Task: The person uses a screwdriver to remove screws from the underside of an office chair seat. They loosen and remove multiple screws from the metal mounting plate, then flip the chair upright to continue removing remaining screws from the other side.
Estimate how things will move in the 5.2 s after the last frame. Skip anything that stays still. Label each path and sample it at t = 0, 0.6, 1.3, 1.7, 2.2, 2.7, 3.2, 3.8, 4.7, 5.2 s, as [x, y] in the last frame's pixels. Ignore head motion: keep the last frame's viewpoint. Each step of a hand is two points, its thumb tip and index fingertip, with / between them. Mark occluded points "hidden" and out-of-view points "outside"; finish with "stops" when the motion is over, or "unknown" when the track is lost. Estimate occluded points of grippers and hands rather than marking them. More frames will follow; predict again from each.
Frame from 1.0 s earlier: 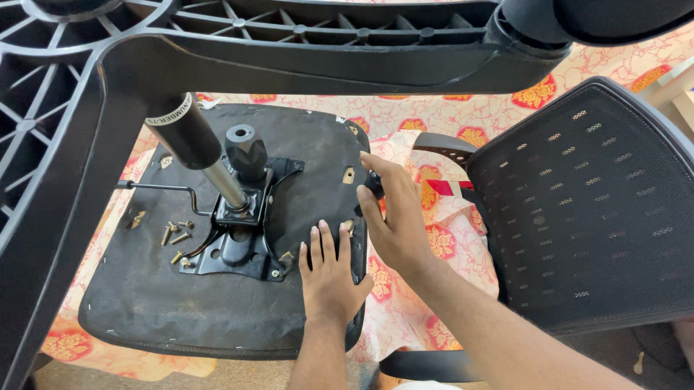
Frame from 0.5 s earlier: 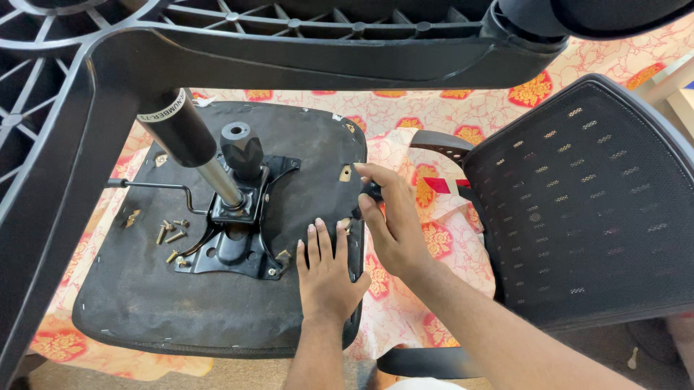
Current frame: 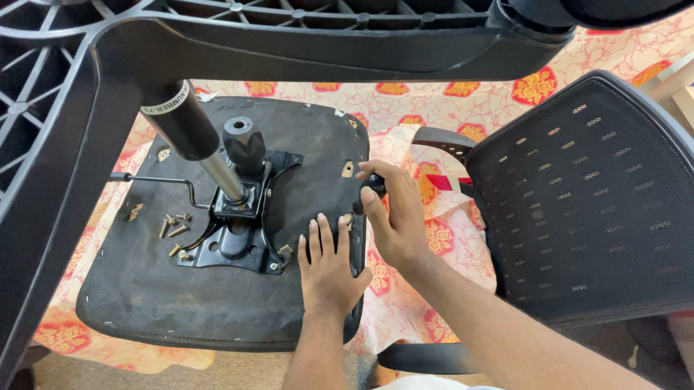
black-handled screwdriver: [369, 192] [367, 187] [367, 193] [367, 188] [361, 186] [361, 181] [356, 189] [361, 189] [355, 182] [365, 192]
right hand: [365, 192]/[364, 168] [367, 182]/[372, 148] [349, 196]/[357, 162] [358, 190]/[370, 152] [350, 188]/[356, 150] [353, 182]/[350, 148] [336, 198]/[343, 163] [349, 196]/[349, 164] [344, 188]/[343, 152] [340, 196]/[355, 171]

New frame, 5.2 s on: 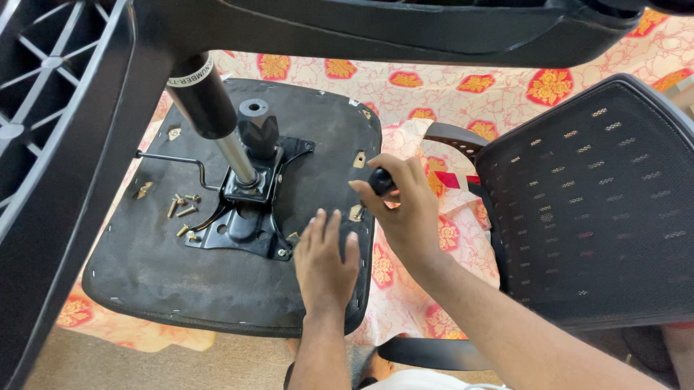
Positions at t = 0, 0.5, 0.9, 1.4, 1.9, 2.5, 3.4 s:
black-handled screwdriver: [381, 184] [407, 208] [400, 221] [391, 226] [390, 228] [393, 232] [396, 168]
office chair seat with wheeled base: [248, 186] [248, 186] [248, 186] [248, 186] [248, 186] [244, 178] [267, 179]
left hand: [349, 235]/[331, 211] [181, 230]/[164, 225] [188, 235]/[180, 235] [186, 217]/[176, 225] [192, 172]/[180, 162] [234, 105]/[176, 98] [233, 114]/[180, 118]
right hand: [354, 186]/[372, 162] [409, 177]/[437, 153] [381, 196]/[396, 171] [367, 207]/[378, 185] [366, 214]/[374, 193] [371, 219]/[377, 195] [381, 169]/[388, 141]

